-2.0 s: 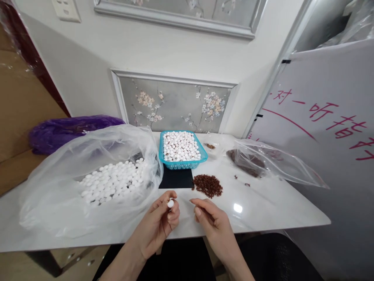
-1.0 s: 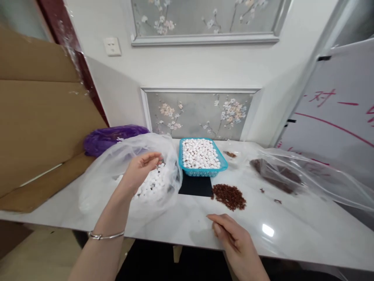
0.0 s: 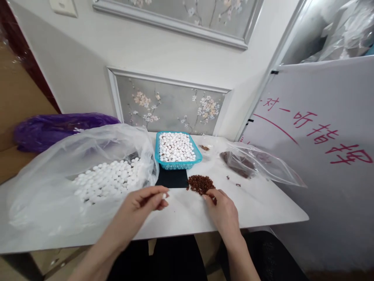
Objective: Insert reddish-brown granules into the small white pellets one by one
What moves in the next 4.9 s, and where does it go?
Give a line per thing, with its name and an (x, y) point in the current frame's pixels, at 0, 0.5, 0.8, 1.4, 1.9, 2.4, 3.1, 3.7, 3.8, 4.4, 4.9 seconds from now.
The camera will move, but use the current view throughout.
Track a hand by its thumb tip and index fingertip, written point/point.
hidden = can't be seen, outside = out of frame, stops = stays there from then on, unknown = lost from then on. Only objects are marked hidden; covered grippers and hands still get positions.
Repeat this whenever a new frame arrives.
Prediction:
small white pellet: (164, 196) (168, 201) (170, 204) (168, 198) (169, 202) (169, 204) (170, 205) (170, 205) (170, 205) (171, 205) (172, 207)
reddish-brown granule: hidden hidden (187, 197) (184, 194) (175, 202) (172, 205) (172, 206) hidden hidden hidden hidden
left hand: (163, 195)/(165, 191) (169, 199)/(169, 199) (170, 204)/(172, 201) (168, 196)/(168, 197) (169, 198)/(172, 205) (169, 198)/(172, 208) (170, 201)/(171, 210) (170, 201)/(173, 208) (171, 202)/(173, 209) (170, 202)/(167, 196) (173, 205)/(167, 196)
right hand: (208, 195)/(206, 197) (210, 194)/(209, 193) (190, 202)/(188, 199) (188, 195)/(185, 191) (178, 203)/(175, 205) (175, 205)/(174, 213) (175, 205)/(174, 213) (175, 205)/(174, 214) (175, 205)/(174, 213) (174, 207)/(164, 202) (174, 208)/(163, 208)

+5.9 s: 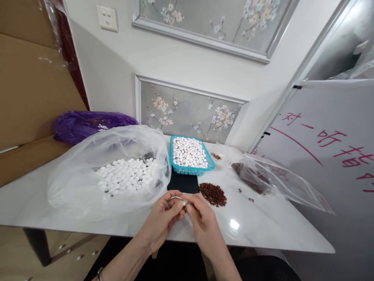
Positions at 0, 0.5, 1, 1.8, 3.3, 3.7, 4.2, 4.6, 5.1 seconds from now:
left hand: (184, 201)/(183, 196) (179, 200)/(183, 196) (182, 203)/(184, 197) (142, 167)/(147, 166) (184, 202)/(185, 201) (185, 203)/(186, 207) (186, 205)/(186, 205) (187, 206)/(186, 205) (187, 205)/(186, 192)
right hand: (193, 204)/(184, 197) (186, 208)/(180, 209) (192, 210)/(186, 212) (194, 209)/(190, 213) (197, 208)/(193, 210) (192, 206)/(190, 213) (194, 208)/(191, 216) (192, 207)/(189, 214) (192, 208)/(183, 201)

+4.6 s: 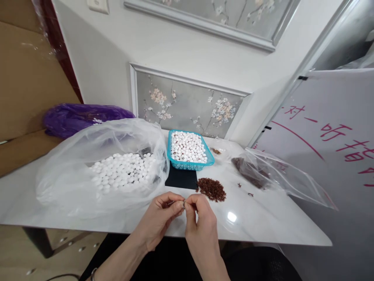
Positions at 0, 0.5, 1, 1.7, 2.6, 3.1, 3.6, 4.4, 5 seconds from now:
small white pellet: (184, 204) (184, 204) (186, 208) (181, 202) (183, 189) hidden hidden hidden hidden
small white pellet: hidden hidden hidden hidden hidden hidden hidden (139, 166) (170, 197)
left hand: (185, 203)/(183, 202) (184, 202)/(183, 189) (187, 207)/(186, 195) (180, 198)/(182, 196) (183, 189)/(183, 186) (187, 152)/(179, 143) unknown
right hand: (190, 204)/(187, 210) (189, 205)/(180, 198) (189, 209)/(178, 207) (193, 206)/(183, 197) (213, 199)/(207, 193) (213, 200)/(210, 202) (215, 202)/(213, 202) stops

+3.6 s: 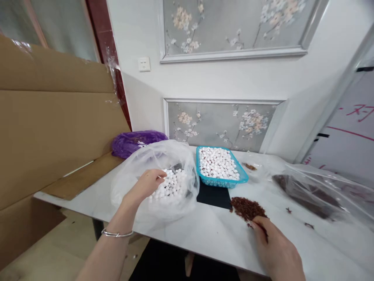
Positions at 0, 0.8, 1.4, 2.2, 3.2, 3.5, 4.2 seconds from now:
small white pellet: hidden (175, 177) (205, 208) (220, 220) (221, 223) stops
reddish-brown granule: hidden hidden (250, 221) (225, 225) (225, 224) hidden hidden
right hand: (255, 223)/(254, 224) (256, 222)/(251, 221) (254, 223)/(251, 223) (231, 225)/(229, 231) (232, 224)/(229, 231) (231, 224)/(228, 232) (228, 227)/(216, 217)

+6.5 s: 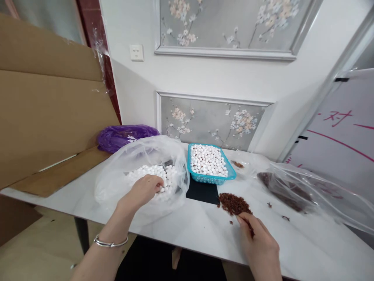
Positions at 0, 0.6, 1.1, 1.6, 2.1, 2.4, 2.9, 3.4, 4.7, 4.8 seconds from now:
small white pellet: hidden (193, 199) (203, 213) (203, 218) (203, 221) (204, 222) stops
reddish-brown granule: hidden hidden (221, 221) (208, 221) (208, 224) (208, 225) hidden hidden hidden hidden
left hand: (163, 187)/(164, 192) (192, 204)/(195, 198) (206, 219)/(206, 213) (206, 224)/(209, 218) (206, 223)/(208, 221) (208, 226)/(208, 223) (207, 230)/(207, 223) (209, 228)/(208, 220) (209, 229)/(208, 215) (209, 228)/(208, 215)
right hand: (242, 219)/(240, 217) (246, 220)/(239, 213) (226, 224)/(222, 225) (214, 222)/(211, 225) (214, 223)/(212, 231) (215, 224)/(214, 233) (214, 225)/(211, 232) (213, 221)/(209, 222) (212, 228)/(198, 218) (212, 227)/(199, 217)

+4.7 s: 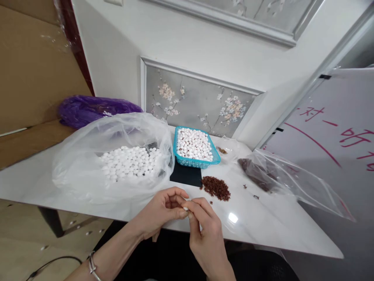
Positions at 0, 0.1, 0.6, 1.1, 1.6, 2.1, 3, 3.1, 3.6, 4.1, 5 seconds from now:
small white pellet: (186, 208) (186, 208) (204, 163) hidden hidden hidden hidden hidden hidden hidden hidden
small white pellet: hidden hidden hidden hidden hidden (167, 161) (190, 200) (190, 200) (188, 194) (188, 196) (188, 199)
reddish-brown granule: hidden hidden hidden hidden hidden hidden (199, 205) (199, 205) (199, 202) (196, 201) (193, 200)
left hand: (189, 214)/(189, 200) (189, 213)/(189, 200) (186, 209)/(189, 200) (188, 214)/(192, 216) (145, 169)/(150, 170) (166, 166)/(169, 161) (189, 201)/(193, 195) (190, 200)/(193, 197) (188, 193)/(189, 193) (187, 193)/(189, 196) (187, 196)/(189, 198)
right hand: (192, 212)/(179, 204) (193, 211)/(180, 202) (205, 165)/(202, 162) (212, 181)/(207, 181) (216, 199)/(209, 198) (216, 202)/(206, 199) (203, 207)/(199, 212) (205, 206)/(203, 209) (203, 203)/(198, 202) (201, 200)/(198, 207) (200, 202)/(197, 209)

